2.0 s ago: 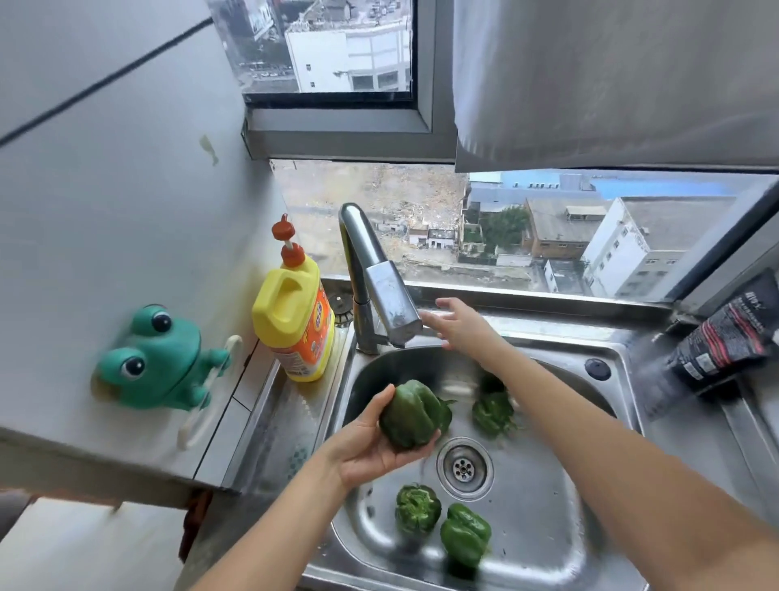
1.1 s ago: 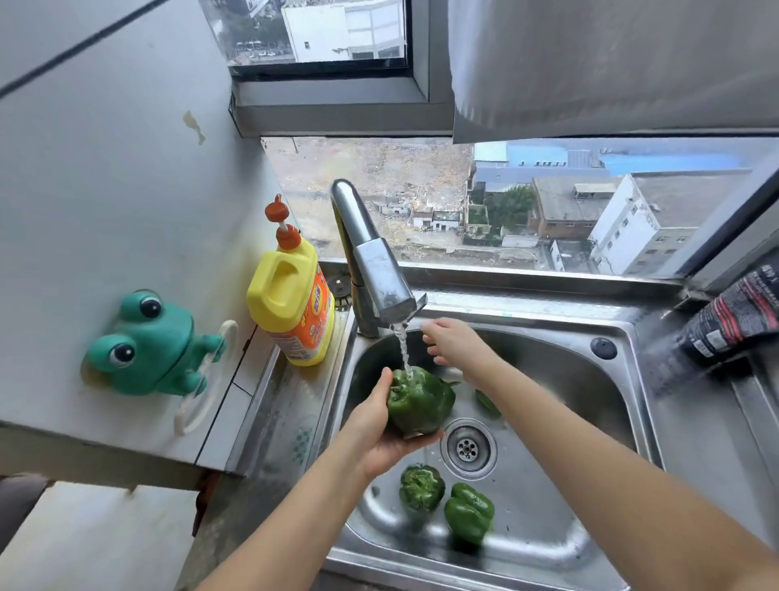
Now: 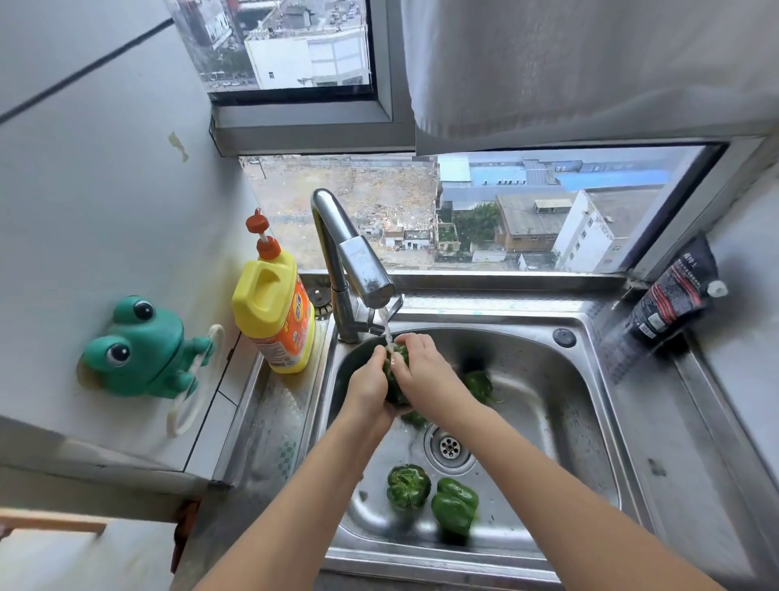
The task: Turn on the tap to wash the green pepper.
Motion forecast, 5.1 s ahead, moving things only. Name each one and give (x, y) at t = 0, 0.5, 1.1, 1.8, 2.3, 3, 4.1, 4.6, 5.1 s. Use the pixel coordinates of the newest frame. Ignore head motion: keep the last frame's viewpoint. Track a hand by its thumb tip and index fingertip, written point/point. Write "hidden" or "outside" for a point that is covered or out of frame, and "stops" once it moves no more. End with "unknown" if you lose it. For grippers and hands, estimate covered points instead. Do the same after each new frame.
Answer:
green bell pepper: (396, 375) (403, 376) (398, 356) (389, 343) (398, 348) (388, 361) (383, 350) (394, 342) (384, 338)
left hand: (383, 346)/(410, 351) (391, 339)/(415, 351) (395, 333)/(421, 339) (389, 308)/(406, 312) (382, 306)/(409, 315) (380, 317)/(405, 325) (382, 331)/(397, 332) (379, 320)/(399, 328) (374, 318)/(396, 323)
right hand: (393, 353)/(393, 342) (397, 355)/(394, 341) (388, 317)/(384, 317) (375, 331)/(381, 315) (396, 301)/(399, 299) (389, 320)/(378, 331) (380, 341)/(365, 321) (380, 329)/(375, 313) (374, 325)/(383, 306)

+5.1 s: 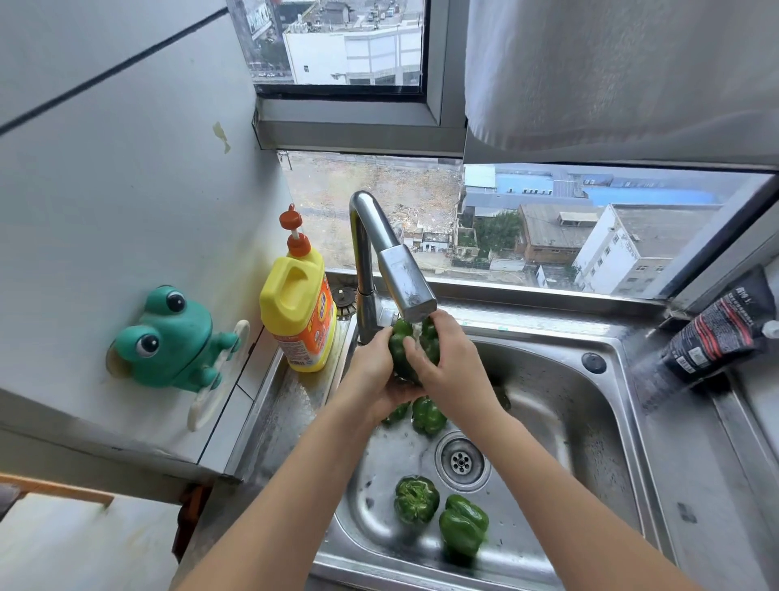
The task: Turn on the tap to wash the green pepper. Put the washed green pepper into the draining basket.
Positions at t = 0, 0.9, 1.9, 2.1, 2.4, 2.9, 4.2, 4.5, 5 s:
green bell pepper: (411, 350) (426, 385) (414, 393) (412, 394) (398, 389) (381, 381) (475, 480) (549, 555) outside
chrome tap lever: (409, 327) (409, 327) (397, 326) (397, 329) (394, 331) (385, 326) (400, 327) stops
left hand: (402, 327)/(424, 335) (421, 348)/(442, 371) (439, 423)/(410, 365) (433, 426)/(407, 368) (425, 414)/(395, 366) (410, 398)/(372, 356) (490, 500)/(480, 490) (565, 568)/(548, 560) outside
right hand: (404, 336)/(413, 316) (429, 352)/(433, 360) (404, 317)/(403, 315) (410, 323)/(405, 318) (406, 318)/(401, 323) (403, 310)/(401, 314) (449, 522)/(491, 421) (500, 587)/(571, 509) outside

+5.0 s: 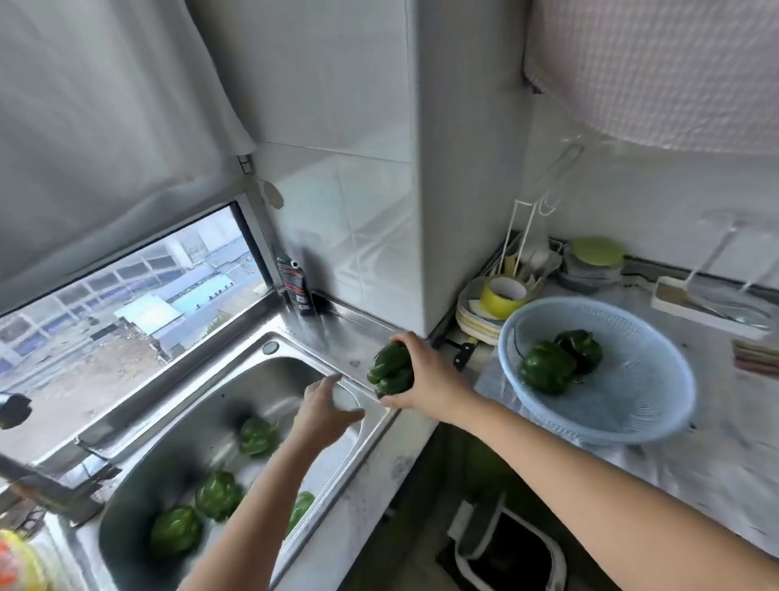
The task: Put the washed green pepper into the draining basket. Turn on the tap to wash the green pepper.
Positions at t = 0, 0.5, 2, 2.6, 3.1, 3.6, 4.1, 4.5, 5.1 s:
green bell pepper: (392, 369) (600, 342) hidden hidden hidden hidden hidden hidden hidden
green bell pepper: (299, 509) (299, 509) (299, 509) (294, 517) (226, 492) (126, 489) (125, 485) (128, 482) (145, 482)
chrome tap lever: (97, 463) (97, 463) (97, 463) (97, 463) (97, 463) (97, 463) (104, 461) (99, 439) (99, 439)
left hand: (361, 414)/(342, 375) (523, 379)/(519, 367) (244, 553)/(239, 555) (214, 582)/outside (199, 502)/(218, 523) (105, 478)/(139, 474) (102, 480)/(142, 468) (105, 479)/(148, 466) (123, 468)/(164, 458)
right hand: (380, 400)/(388, 342) (592, 372)/(609, 329) (282, 451)/(294, 452) (301, 540)/(291, 493) (246, 505)/(213, 483) (77, 438)/(101, 432) (107, 440)/(112, 446) (110, 451)/(122, 459) (122, 463)/(135, 464)

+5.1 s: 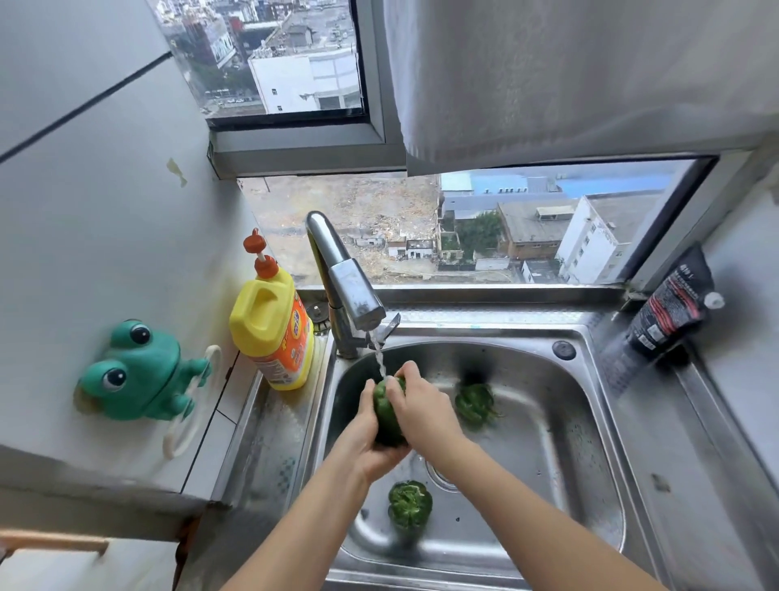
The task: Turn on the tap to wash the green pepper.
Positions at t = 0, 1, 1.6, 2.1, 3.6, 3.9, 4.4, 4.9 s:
green bell pepper: (389, 411) (383, 401) (386, 384) (383, 374) (387, 366) (392, 355) (365, 350) (384, 366)
left hand: (385, 378)/(413, 398) (373, 364)/(400, 396) (360, 357)/(382, 361) (371, 346)/(386, 357) (378, 337)/(395, 346) (396, 343)/(386, 320) (348, 330)/(353, 325) (363, 344)/(370, 328)
right hand: (387, 379)/(393, 380) (382, 396)/(366, 370) (384, 349)/(376, 356) (378, 341)/(377, 347) (382, 335)/(377, 341) (402, 321)/(380, 334) (382, 342)/(377, 321) (380, 333)/(366, 341)

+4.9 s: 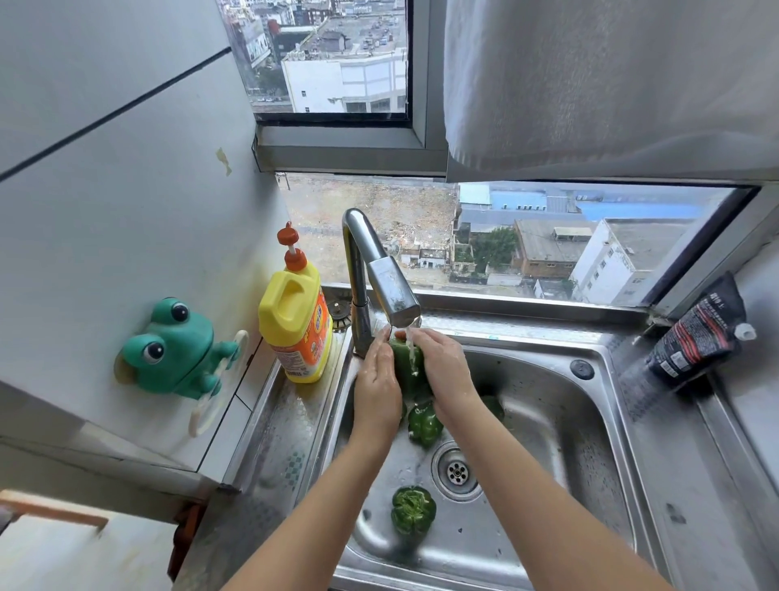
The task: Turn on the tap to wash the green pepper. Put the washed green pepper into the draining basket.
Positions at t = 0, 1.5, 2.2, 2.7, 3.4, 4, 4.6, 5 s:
green bell pepper: (408, 366) (407, 413) (391, 404) (424, 415) (546, 446) outside hidden hidden
left hand: (387, 343)/(394, 328) (430, 452)/(406, 382) (417, 442)/(392, 374) (441, 453)/(432, 380) (493, 467)/(494, 384) (568, 513)/(523, 516) outside outside
right hand: (404, 334)/(390, 340) (398, 323)/(403, 323) (393, 327)/(408, 310) (419, 356)/(417, 377) (523, 474)/(534, 409) (591, 589)/(654, 546) outside outside

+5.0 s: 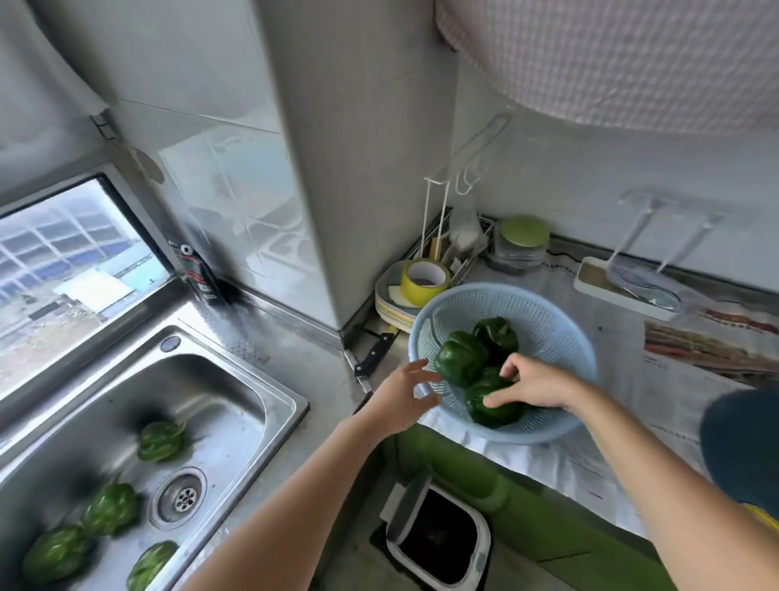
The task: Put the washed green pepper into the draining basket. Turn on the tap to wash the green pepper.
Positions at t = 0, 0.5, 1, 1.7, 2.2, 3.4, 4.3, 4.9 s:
wrinkled green bell pepper: (152, 567) (152, 567) (152, 567) (152, 567) (147, 578) outside outside outside
left hand: (440, 394)/(444, 377) (428, 388)/(434, 373) (217, 447)/(212, 456) outside outside outside outside outside
right hand: (483, 405)/(501, 384) (470, 361)/(480, 361) (237, 374)/(269, 393) (131, 564)/(130, 534) outside/(142, 558) outside outside outside

